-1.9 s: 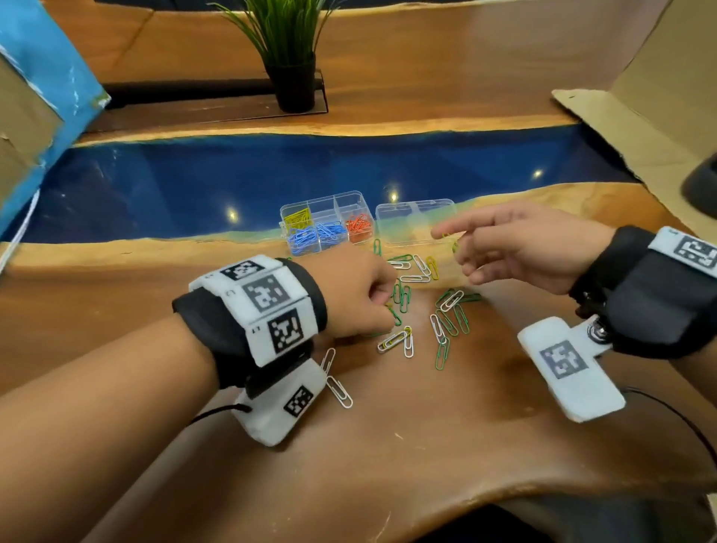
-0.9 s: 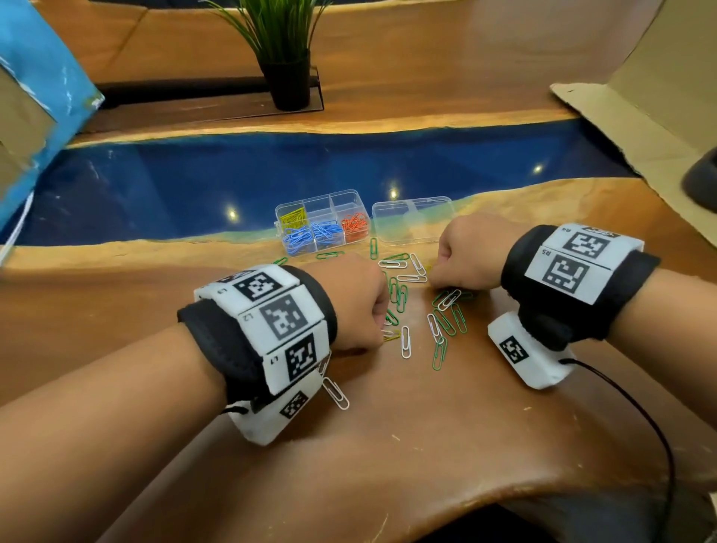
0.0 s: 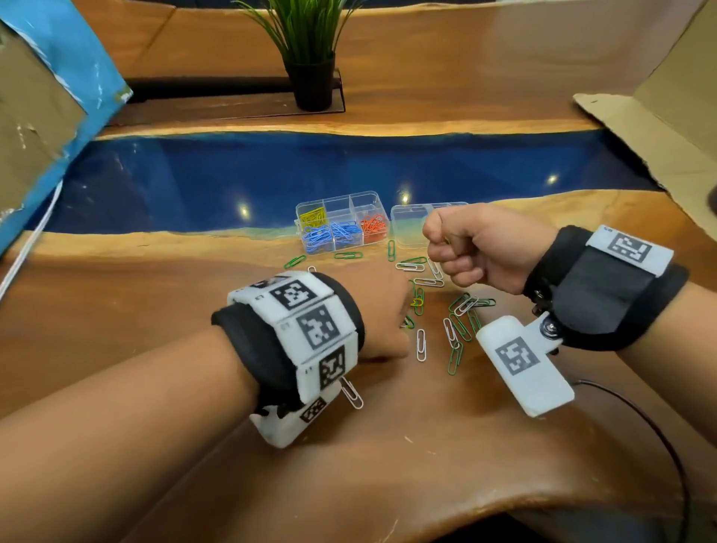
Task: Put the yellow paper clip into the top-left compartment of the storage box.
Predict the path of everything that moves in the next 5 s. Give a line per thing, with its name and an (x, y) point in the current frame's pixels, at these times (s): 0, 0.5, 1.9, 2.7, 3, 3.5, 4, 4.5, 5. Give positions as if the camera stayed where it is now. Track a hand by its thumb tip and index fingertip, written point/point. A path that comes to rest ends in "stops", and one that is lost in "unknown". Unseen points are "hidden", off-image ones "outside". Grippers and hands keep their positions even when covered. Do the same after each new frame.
yellow paper clips: hidden hidden hidden (402, 235) (372, 205) (360, 208) (324, 194) (302, 216) (302, 216)
left hand: (404, 330)/(391, 328) (350, 274)/(345, 257) (315, 156)/(321, 161) (314, 232)/(318, 229) (309, 224)/(318, 229) (313, 218)/(313, 218) (293, 186)/(303, 196) (282, 196)/(301, 195) (286, 213)/(307, 206)
right hand: (456, 248)/(442, 237) (392, 305)/(401, 305) (405, 287)/(415, 284) (383, 225)/(390, 222) (371, 198)/(346, 202) (351, 204)/(333, 210) (306, 184)/(306, 181) (305, 187)/(304, 187) (317, 194)/(289, 205)

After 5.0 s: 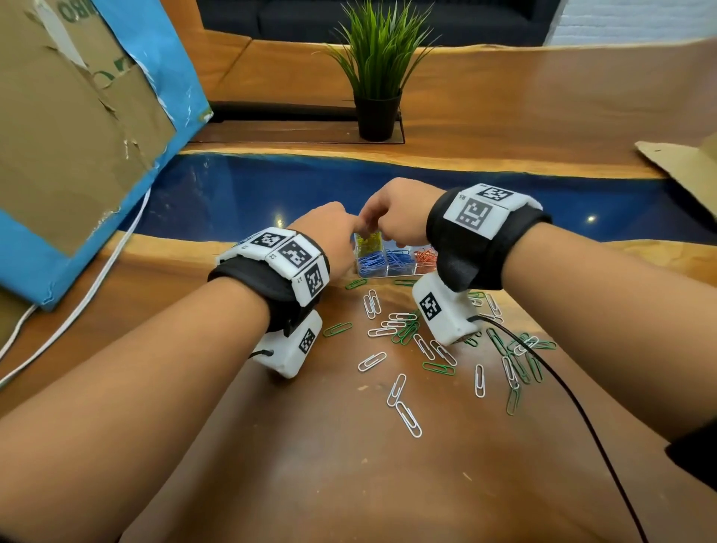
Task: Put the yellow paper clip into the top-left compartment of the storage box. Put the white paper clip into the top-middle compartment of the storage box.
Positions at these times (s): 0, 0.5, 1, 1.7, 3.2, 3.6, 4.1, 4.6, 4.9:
white paper clip: (443, 353) (443, 353) (443, 353) (443, 353) (443, 353) (443, 353) (443, 353) (438, 350) (449, 328)
white paper clip: (382, 331) (382, 331) (382, 331) (382, 331) (382, 331) (382, 331) (382, 331) (393, 354) (403, 325)
white paper clips: (372, 303) (372, 303) (372, 303) (373, 305) (381, 314) (392, 301) hidden hidden hidden
white paper clips: (400, 319) (400, 319) (400, 319) (394, 320) hidden (453, 309) hidden hidden hidden
left hand: (354, 238)/(372, 232) (370, 288)/(372, 288) (372, 314)/(376, 287) (377, 297)/(387, 288) (377, 307)/(371, 309) (390, 313)/(384, 301) (396, 306)/(390, 305) (391, 348)/(388, 351) (402, 333)/(395, 330)
right hand: (387, 223)/(357, 230) (405, 256)/(387, 260) (395, 253)/(374, 239) (395, 305)/(403, 303) (380, 330)/(393, 322) (432, 294)/(440, 293) (434, 325)/(448, 336) (436, 354)/(451, 346) (444, 315)/(457, 322)

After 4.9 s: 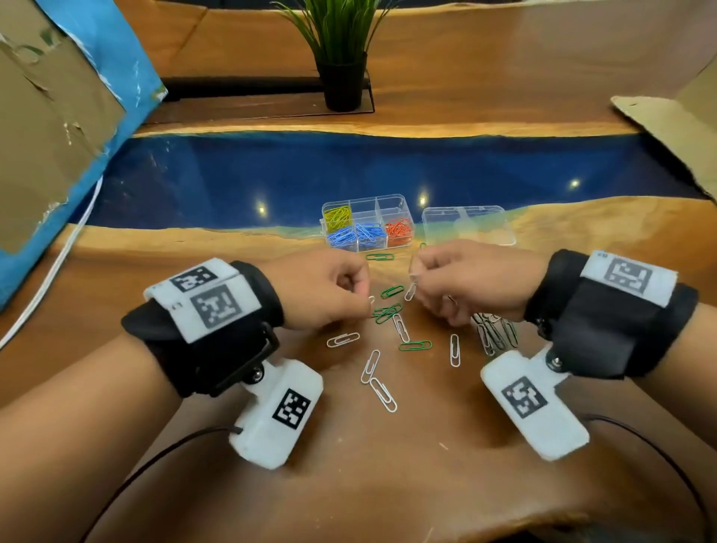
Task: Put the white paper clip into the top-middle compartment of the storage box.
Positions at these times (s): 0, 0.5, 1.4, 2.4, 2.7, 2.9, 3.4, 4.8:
white paper clip: (343, 339) (343, 339) (343, 339) (353, 336) (358, 288) hidden hidden hidden
white paper clip: (401, 327) (401, 327) (401, 327) (401, 327) (401, 327) (401, 327) (404, 333) (352, 330)
white paper clip: (422, 300) (440, 257) hidden hidden hidden hidden hidden hidden
white paper clip: (411, 290) (411, 290) (411, 290) (471, 250) (492, 236) hidden hidden hidden
left hand: (372, 309)/(363, 306) (349, 292)/(351, 293) (350, 179)/(369, 157) (352, 331)/(367, 326) (368, 291)/(378, 302) (395, 277)/(393, 295) (409, 313)/(415, 316) (366, 339)/(364, 341)
right hand: (415, 286)/(427, 293) (411, 251)/(403, 240) (382, 179)/(378, 174) (408, 272)/(393, 270) (487, 220)/(485, 219) (463, 284)/(466, 290) (451, 356)/(453, 357) (363, 388)/(376, 373)

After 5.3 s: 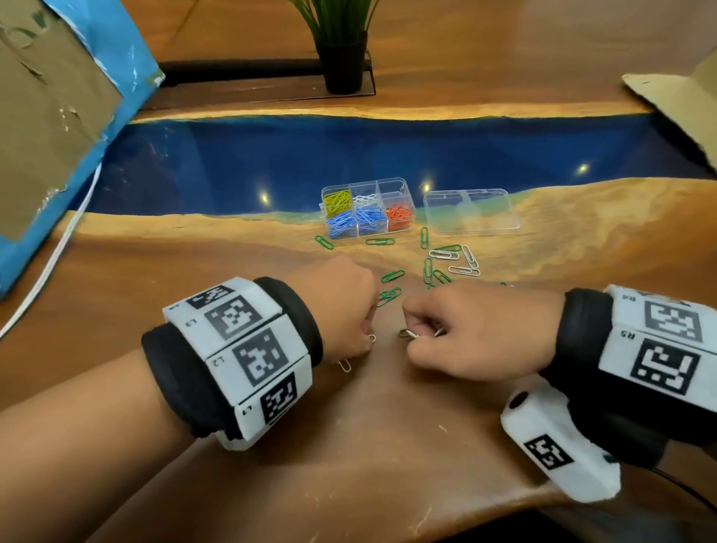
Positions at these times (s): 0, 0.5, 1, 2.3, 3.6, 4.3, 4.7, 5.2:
white paper clip: (412, 334) (399, 305) (397, 274) hidden hidden hidden hidden hidden
white paper clip: (344, 364) (330, 362) (334, 358) (312, 293) (305, 298) (306, 278) (318, 187) hidden
white paper clip: (371, 337) (335, 353) (337, 355) hidden hidden hidden hidden hidden
left hand: (377, 328)/(370, 331) (361, 302)/(372, 305) (333, 352)/(336, 342) (332, 275)/(310, 268) (305, 295)/(300, 287) (304, 279)/(297, 279) (342, 187)/(349, 206) (380, 178)/(370, 187)
right hand: (403, 343)/(430, 338) (418, 310)/(409, 304) (420, 279)/(412, 269) (343, 247)/(345, 241) (361, 171)/(361, 168) (358, 175)/(351, 176) (360, 191)/(345, 200) (453, 250)/(448, 262)

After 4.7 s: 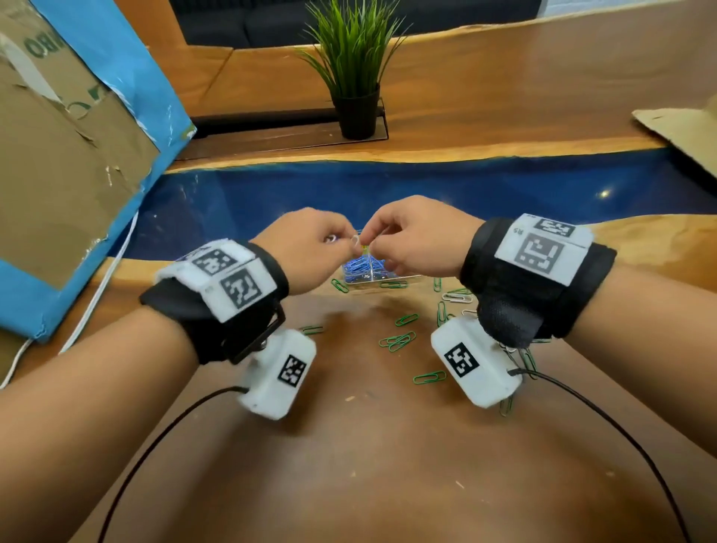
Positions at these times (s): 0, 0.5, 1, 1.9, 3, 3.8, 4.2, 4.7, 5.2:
white paper clips: (456, 298) (456, 298) (456, 298) (456, 298) (456, 298) (456, 298) (456, 298) (463, 297) (502, 320)
left hand: (355, 238)/(362, 255) (392, 223)/(383, 231) (388, 226)/(397, 226) (388, 258)/(386, 258) (389, 228)/(391, 226) (398, 249)/(402, 253) (450, 273)/(442, 279) (462, 292)/(449, 293) (495, 330)/(485, 321)
right hand: (372, 241)/(359, 250) (466, 296)/(461, 307) (492, 290)/(481, 299) (488, 300)/(489, 302) (487, 294)/(485, 292) (472, 300)/(478, 305) (480, 284)/(496, 295) (523, 294)/(513, 311) (519, 336)/(523, 341)

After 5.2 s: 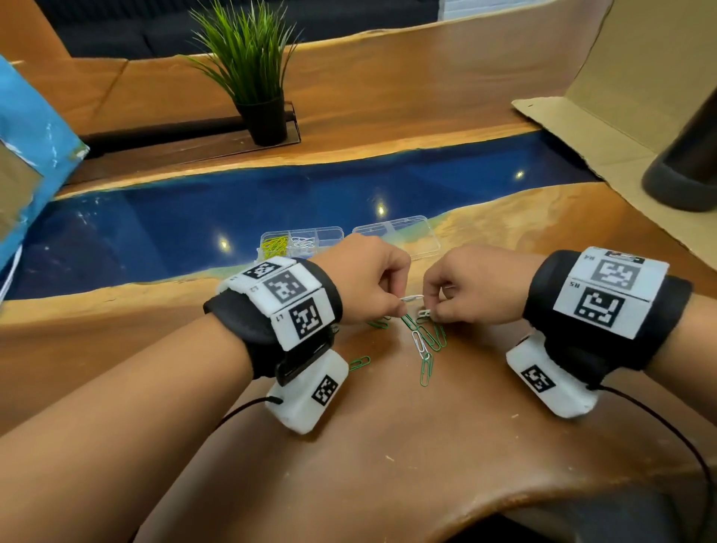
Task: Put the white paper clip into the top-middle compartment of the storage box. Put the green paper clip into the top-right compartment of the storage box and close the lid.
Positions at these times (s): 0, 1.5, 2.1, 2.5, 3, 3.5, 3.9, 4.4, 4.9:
white paper clip: hidden hidden (407, 265) (326, 216) hidden hidden hidden hidden hidden
white paper clip: hidden hidden (406, 265) (324, 216) hidden hidden hidden hidden hidden
white paper clips: (410, 298) hidden hidden (268, 217) hidden hidden hidden hidden hidden
white paper clip: (425, 312) (446, 312) (407, 265) (326, 216) hidden hidden hidden hidden hidden
white paper clip: (420, 345) (420, 354) (327, 270) (269, 217) hidden hidden hidden hidden hidden
left hand: (407, 308)/(394, 301) (419, 340)/(417, 341) (362, 271)/(355, 283) (276, 205)/(291, 203) (280, 207)/(287, 199) (260, 247)/(291, 231) (273, 260)/(303, 240) (270, 252)/(297, 228) (241, 332)/(242, 321)
right hand: (429, 310)/(432, 314) (424, 287)/(423, 293) (381, 262)/(364, 256) (296, 197)/(304, 200) (298, 195)/(304, 206) (321, 236)/(292, 245) (301, 261)/(304, 252) (316, 245)/(323, 243) (357, 278)/(357, 281)

